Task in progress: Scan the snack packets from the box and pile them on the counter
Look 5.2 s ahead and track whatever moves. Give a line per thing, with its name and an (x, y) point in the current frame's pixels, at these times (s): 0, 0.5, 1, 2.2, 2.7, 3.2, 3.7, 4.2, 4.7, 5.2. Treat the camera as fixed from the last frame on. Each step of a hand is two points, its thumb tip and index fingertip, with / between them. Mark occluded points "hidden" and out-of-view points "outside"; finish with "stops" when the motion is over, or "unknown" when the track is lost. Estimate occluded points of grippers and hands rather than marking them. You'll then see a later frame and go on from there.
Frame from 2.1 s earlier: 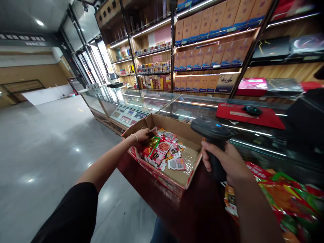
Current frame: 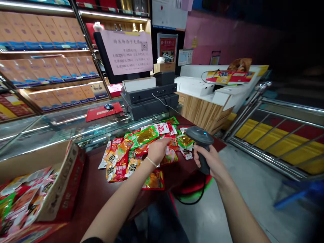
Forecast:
black barcode scanner: (200, 144) (212, 145) (193, 143) (22, 163) (37, 153) (41, 158) (92, 153) (129, 151) (130, 169) (132, 165)
large white and red snack packet: (166, 140) (182, 138) (174, 144) stops
red snack packet: outside outside outside outside outside outside (31, 171) (100, 166) (108, 159) (94, 161)
left hand: (165, 145)/(170, 139) (183, 150)/(182, 142) (165, 146)/(168, 141) outside outside outside (16, 155)/(43, 159) (97, 162)/(107, 157) (105, 170)/(107, 168) (96, 170)/(95, 160)
right hand: (194, 145)/(198, 150) (205, 145)/(208, 150) (186, 146)/(191, 150) (3, 175)/(25, 171) (18, 163)/(39, 161) (22, 168)/(44, 165) (77, 159)/(93, 162) (119, 159)/(130, 159) (124, 180)/(132, 174) (125, 173)/(133, 168)

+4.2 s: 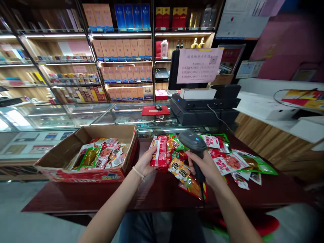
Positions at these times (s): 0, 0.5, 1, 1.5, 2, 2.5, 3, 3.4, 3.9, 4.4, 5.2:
black barcode scanner: (194, 148) (185, 165) (186, 162) (182, 158) (146, 136) (135, 132) (147, 125) (153, 124) (174, 133) (192, 151) (209, 151)
red snack packet: (159, 151) (160, 149) (149, 146) (154, 148) (151, 155) stops
slim white packet of dark snack: hidden hidden hidden hidden hidden (102, 147) (109, 146) (107, 132) (123, 128) (147, 135) (163, 141)
left hand: (160, 147)/(164, 146) (157, 156)/(157, 156) (150, 153)/(149, 146) (153, 156)/(155, 152) (116, 143)/(117, 138) (110, 145)/(109, 145) (109, 152)/(107, 153) (106, 135)/(107, 134) (128, 129)/(126, 130) (155, 135)/(153, 137) (166, 148)/(167, 145)
right hand: (186, 151)/(191, 156) (181, 171)/(185, 170) (180, 166)/(185, 165) (175, 162)/(180, 166) (140, 140)/(146, 143) (128, 135)/(135, 135) (142, 127)/(146, 130) (146, 126)/(151, 131) (166, 137)/(171, 141) (185, 156)/(191, 163) (201, 154)/(206, 161)

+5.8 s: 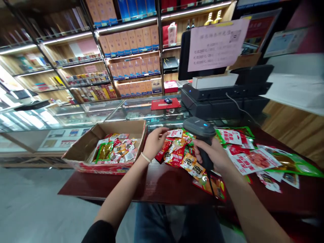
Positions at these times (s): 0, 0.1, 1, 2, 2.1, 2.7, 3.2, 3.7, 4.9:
black barcode scanner: (201, 136) (193, 132) (146, 122) (156, 125) (161, 128) (204, 155) (220, 153) (225, 148) (153, 126)
small yellow snack packet: hidden hidden (121, 144) (122, 127) (127, 126) (171, 133) (165, 135) (177, 138) hidden
left hand: (166, 133)/(169, 131) (160, 131)/(162, 128) (120, 146)/(122, 142) (119, 129)/(118, 128) (124, 129)/(123, 128) (169, 136)/(166, 134) (168, 136)/(167, 135) (172, 142)/(175, 134) (131, 152)/(132, 148)
right hand: (192, 140)/(198, 149) (185, 138)/(191, 147) (140, 125)/(145, 128) (149, 130)/(156, 132) (155, 133)/(161, 134) (196, 161)/(203, 170) (212, 158)/(216, 166) (217, 152)/(222, 162) (148, 130)/(156, 134)

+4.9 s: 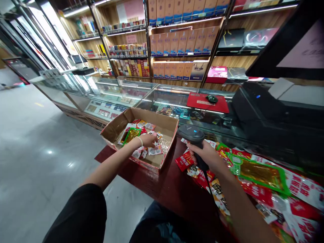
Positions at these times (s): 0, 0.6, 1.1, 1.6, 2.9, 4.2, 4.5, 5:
black barcode scanner: (193, 140) (195, 143) (213, 153) (257, 178) (247, 176) (162, 136) (162, 138) (185, 144)
small orange and white snack packet: (155, 150) (159, 137) (171, 132) (209, 148) (213, 150) hidden hidden hidden
green snack packet: (132, 136) (132, 136) (132, 136) (132, 136) (132, 136) (139, 135) (141, 138) (140, 127)
left hand: (155, 149)/(157, 144) (158, 144)/(158, 141) (173, 133)/(172, 125) (207, 151)/(198, 150) (203, 154)/(202, 149) (135, 143)/(135, 131) (137, 144)/(136, 138) (141, 126)/(139, 123)
right hand: (186, 144)/(193, 150) (189, 148)/(193, 152) (204, 157)/(209, 166) (248, 181)/(250, 183) (236, 180)/(240, 184) (156, 140)/(162, 141) (158, 141)/(162, 141) (179, 147)/(183, 150)

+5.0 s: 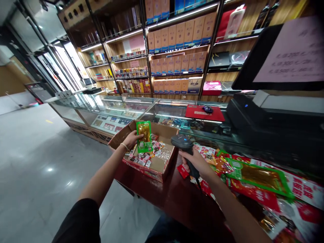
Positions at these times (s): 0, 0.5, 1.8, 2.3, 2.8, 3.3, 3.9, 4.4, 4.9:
black barcode scanner: (184, 148) (216, 160) (288, 197) (298, 204) (287, 193) (225, 160) (162, 143) (161, 143) (169, 145)
green snack packet: (144, 136) (165, 131) (206, 165) (207, 164) (203, 154) (186, 148) stops
white and red packet of dark snack: (132, 146) (132, 146) (132, 146) (132, 146) (132, 146) (132, 146) (131, 146) (133, 144) (137, 129)
left hand: (145, 136)/(143, 133) (163, 131)/(166, 130) (209, 162)/(217, 167) (211, 160)/(215, 163) (202, 154)/(202, 148) (168, 136)/(167, 132) (133, 142)/(131, 140) (133, 154)/(132, 142) (135, 133)/(133, 135)
right hand: (179, 151)/(184, 155) (209, 162)/(213, 171) (279, 202)/(287, 208) (285, 210)/(297, 218) (275, 195)/(283, 203) (216, 163)/(224, 172) (156, 147)/(162, 148) (157, 147)/(161, 149) (164, 148)/(169, 150)

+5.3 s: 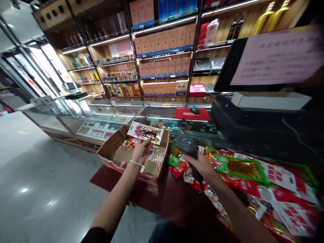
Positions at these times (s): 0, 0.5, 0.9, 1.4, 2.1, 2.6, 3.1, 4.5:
black barcode scanner: (187, 150) (209, 158) (214, 158) (259, 171) (215, 158) (162, 144) (159, 141) (205, 165)
white and red packet of dark snack: (146, 132) (162, 139) (166, 139) (196, 152) (183, 154) stops
small yellow snack packet: hidden (128, 143) (128, 143) (128, 143) (128, 143) (128, 143) (138, 139) (172, 143)
left hand: (151, 139)/(147, 137) (173, 145)/(170, 149) (173, 146)/(171, 149) (190, 158)/(189, 157) (163, 145)/(165, 144) (126, 140)/(126, 139) (139, 140)/(136, 137) (171, 143)/(171, 140)
right hand: (181, 154)/(187, 157) (203, 163)/(208, 169) (208, 162)/(214, 169) (248, 171)/(253, 179) (209, 161)/(214, 170) (157, 147)/(162, 149) (155, 144)/(159, 144) (199, 173)/(201, 168)

